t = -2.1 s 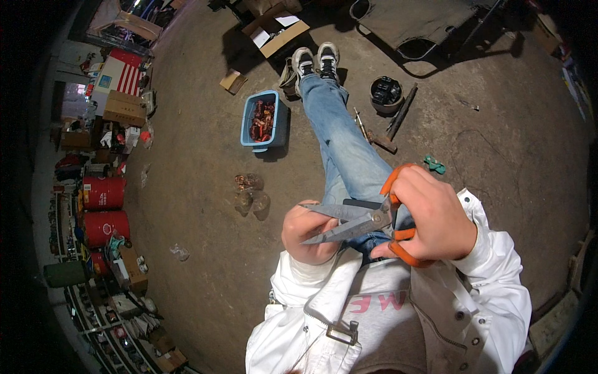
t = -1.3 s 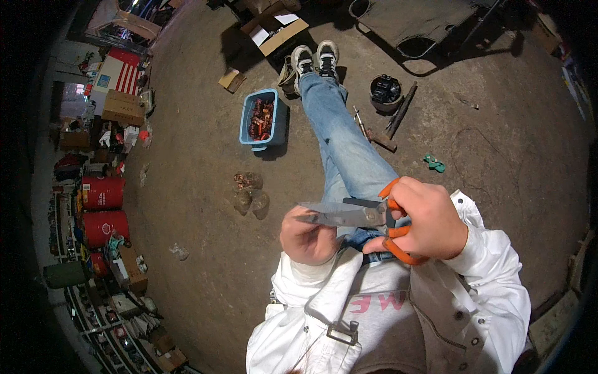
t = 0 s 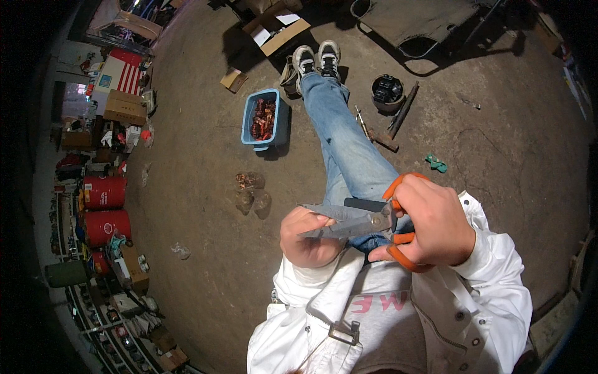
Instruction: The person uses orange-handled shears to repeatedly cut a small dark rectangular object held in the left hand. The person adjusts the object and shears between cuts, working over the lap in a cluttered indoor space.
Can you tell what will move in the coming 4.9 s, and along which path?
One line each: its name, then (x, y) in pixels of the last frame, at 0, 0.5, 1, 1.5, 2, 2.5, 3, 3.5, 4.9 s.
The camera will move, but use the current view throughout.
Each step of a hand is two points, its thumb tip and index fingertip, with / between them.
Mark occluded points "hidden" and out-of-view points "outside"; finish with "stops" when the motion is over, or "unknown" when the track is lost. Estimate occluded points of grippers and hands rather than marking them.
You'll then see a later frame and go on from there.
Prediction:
orange-handled shears: (377, 221) (377, 219) (406, 169) (383, 159) (411, 146) (389, 169) (407, 161) (428, 169) (378, 204)
thin copper wire: hidden hidden (352, 216) (365, 213) (376, 203) (372, 190) (377, 197) (352, 210) hidden
left hand: (338, 220)/(318, 220) (328, 215)/(315, 223) (348, 210)/(338, 212) (367, 215)/(363, 206) (366, 205)/(367, 196) (363, 205)/(363, 193) (370, 210)/(371, 195) (349, 208)/(346, 199) (340, 200)/(350, 188)
right hand: (372, 262)/(400, 207) (371, 261)/(401, 207) (375, 227)/(379, 213) (371, 212)/(376, 206) (394, 189)/(401, 186) (381, 212)/(377, 219) (383, 201)/(383, 201) (395, 199)/(400, 182) (373, 224)/(401, 187)

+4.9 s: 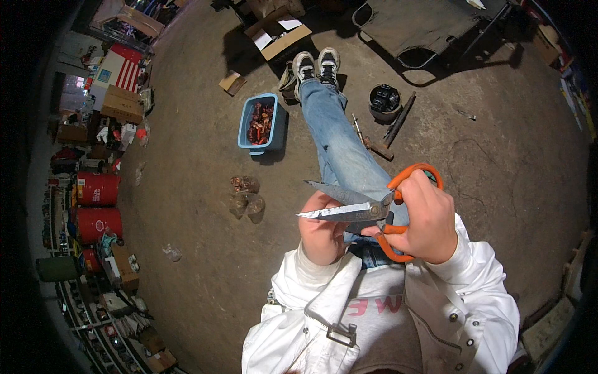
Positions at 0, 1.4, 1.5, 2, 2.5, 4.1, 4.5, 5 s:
orange-handled shears: (376, 210) (376, 211) (376, 212) (394, 185) (407, 154) (404, 159) (402, 155) (440, 135)
thin copper wire: hidden hidden hidden (346, 195) (365, 195) (369, 210) (368, 218) (368, 201)
left hand: (338, 205)/(348, 194) (332, 206)/(335, 193) (331, 208)/(334, 195) (330, 200)/(339, 191) (351, 201)/(358, 186) (357, 211)/(359, 212) (352, 201)/(360, 213) (352, 214)/(358, 207)
right hand: (369, 230)/(398, 194) (366, 244)/(386, 201) (365, 244)/(385, 200) (377, 218)/(386, 211) (370, 195)/(380, 196) (376, 205)/(391, 201) (376, 196)/(393, 195) (411, 161)/(417, 165)

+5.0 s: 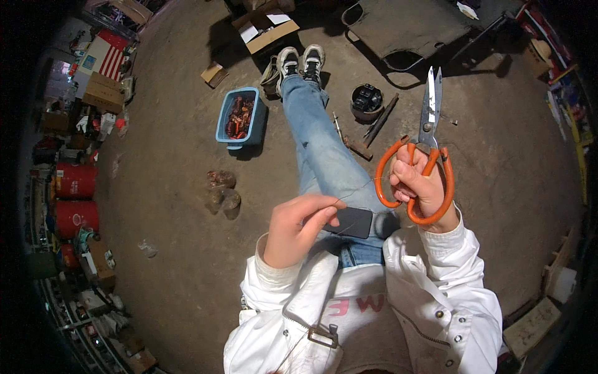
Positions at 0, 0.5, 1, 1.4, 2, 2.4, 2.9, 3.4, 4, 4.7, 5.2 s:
orange-handled shears: (426, 137) (430, 149) (428, 161) (413, 184) (414, 174) (406, 174) (391, 174) (379, 165) (385, 160) (361, 214) (359, 216)
thin copper wire: (349, 199) (361, 203) (354, 205) (346, 211) (355, 215) (354, 216) (340, 211) (345, 216) (344, 210) (319, 229) (317, 233)
left hand: (333, 212)/(339, 206) (348, 220)/(355, 208) (335, 216)/(345, 198) (326, 215)/(333, 196) (343, 218)/(343, 207) (341, 215)/(339, 210) (330, 214)/(329, 216) (333, 216)/(337, 216) (337, 209)/(334, 207) (313, 211)/(312, 211) (312, 212)/(311, 215)
right hand: (396, 161)/(401, 165) (387, 183)/(401, 177) (380, 202)/(399, 190) (369, 228)/(384, 220) (370, 215)/(380, 209) (368, 221)/(380, 215) (354, 216)/(362, 198) (353, 216)/(357, 203) (357, 216)/(355, 203) (349, 255)/(378, 195) (348, 256)/(377, 198)

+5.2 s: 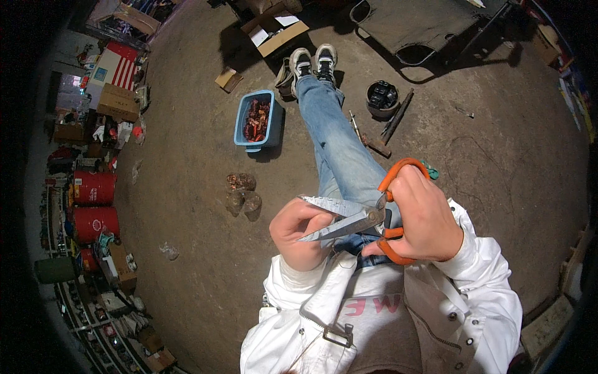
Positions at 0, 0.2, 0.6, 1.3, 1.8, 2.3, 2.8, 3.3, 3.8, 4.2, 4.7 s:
orange-handled shears: (376, 216) (376, 216) (375, 216) (375, 207) (375, 209) (375, 212) (375, 210) (379, 210) (379, 214) (379, 214) (387, 184)
thin copper wire: (335, 234) (335, 234) (334, 239) (336, 242) (335, 244) (337, 244) (335, 244) (339, 246) (337, 239) (334, 244) (345, 207)
left hand: (329, 213)/(328, 216) (327, 213)/(328, 217) (327, 212)/(327, 218) (331, 206)/(336, 199) (331, 213)/(333, 199) (331, 207)/(339, 213) (328, 207)/(336, 212) (332, 210)/(340, 209) (334, 212)/(337, 215) (333, 209)/(332, 214) (334, 205)/(340, 204)
right hand: (365, 256)/(393, 197) (365, 258)/(393, 199) (363, 261)/(393, 200) (382, 216)/(399, 190) (384, 225)/(390, 192) (380, 233)/(386, 201) (377, 230)/(385, 196) (376, 234)/(384, 198) (378, 233)/(390, 199) (371, 235)/(388, 200) (379, 205)/(385, 225)

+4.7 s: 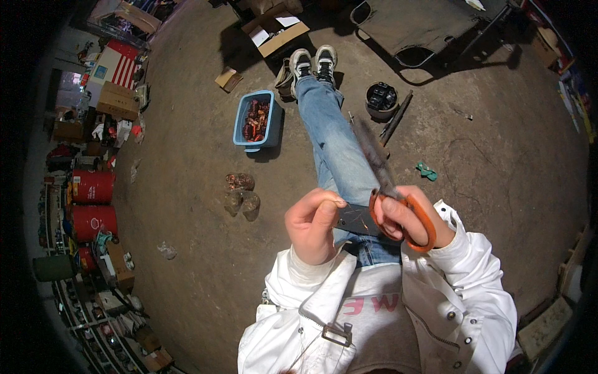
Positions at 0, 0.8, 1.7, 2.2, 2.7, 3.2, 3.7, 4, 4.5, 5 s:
orange-handled shears: (386, 183) (412, 158) (421, 174) (423, 188) (413, 193) (409, 185) (425, 182) (422, 191) (410, 186) (410, 170)
thin copper wire: (344, 206) (356, 210) (359, 214) (372, 214) (368, 225) (369, 217) (368, 217) (369, 221) (361, 221) (366, 217)
left hand: (333, 203)/(339, 203) (346, 210)/(338, 204) (351, 215)/(346, 202) (363, 225)/(355, 211) (358, 223)/(353, 214) (353, 216)/(350, 214) (355, 221)/(348, 211) (357, 222)/(352, 211) (351, 224)/(355, 217) (357, 223)/(358, 212)
right hand: (378, 203)/(383, 224) (383, 203)/(384, 200) (387, 210)/(397, 197) (386, 215)/(396, 204) (382, 230)/(385, 214) (380, 222)/(389, 214) (391, 220)/(410, 210) (385, 226)/(397, 215) (377, 226)/(388, 211) (381, 217)/(391, 211)

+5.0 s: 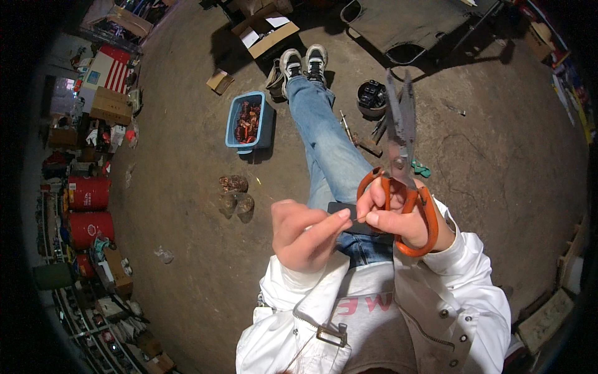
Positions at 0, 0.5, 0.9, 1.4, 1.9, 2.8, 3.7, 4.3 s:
orange-handled shears: (400, 169) (423, 173) (409, 175) (421, 170) (445, 160) (476, 165) (485, 146) (424, 159)
thin copper wire: (356, 218) (357, 211) (359, 206) (359, 205) (358, 197) (352, 203) (345, 194) (352, 187)
left hand: (348, 224)/(347, 213) (340, 220)/(337, 212) (345, 215)/(342, 203) (342, 218)/(339, 205) (323, 207)/(319, 198) (322, 213)/(311, 207) (320, 208)/(312, 203) (339, 204)/(338, 193)
right hand: (371, 218)/(381, 211) (383, 206)/(399, 194) (372, 206)/(392, 195) (380, 201)/(397, 188) (400, 189)/(419, 182) (416, 192)/(439, 179) (445, 165)/(460, 161) (386, 190)/(403, 179)

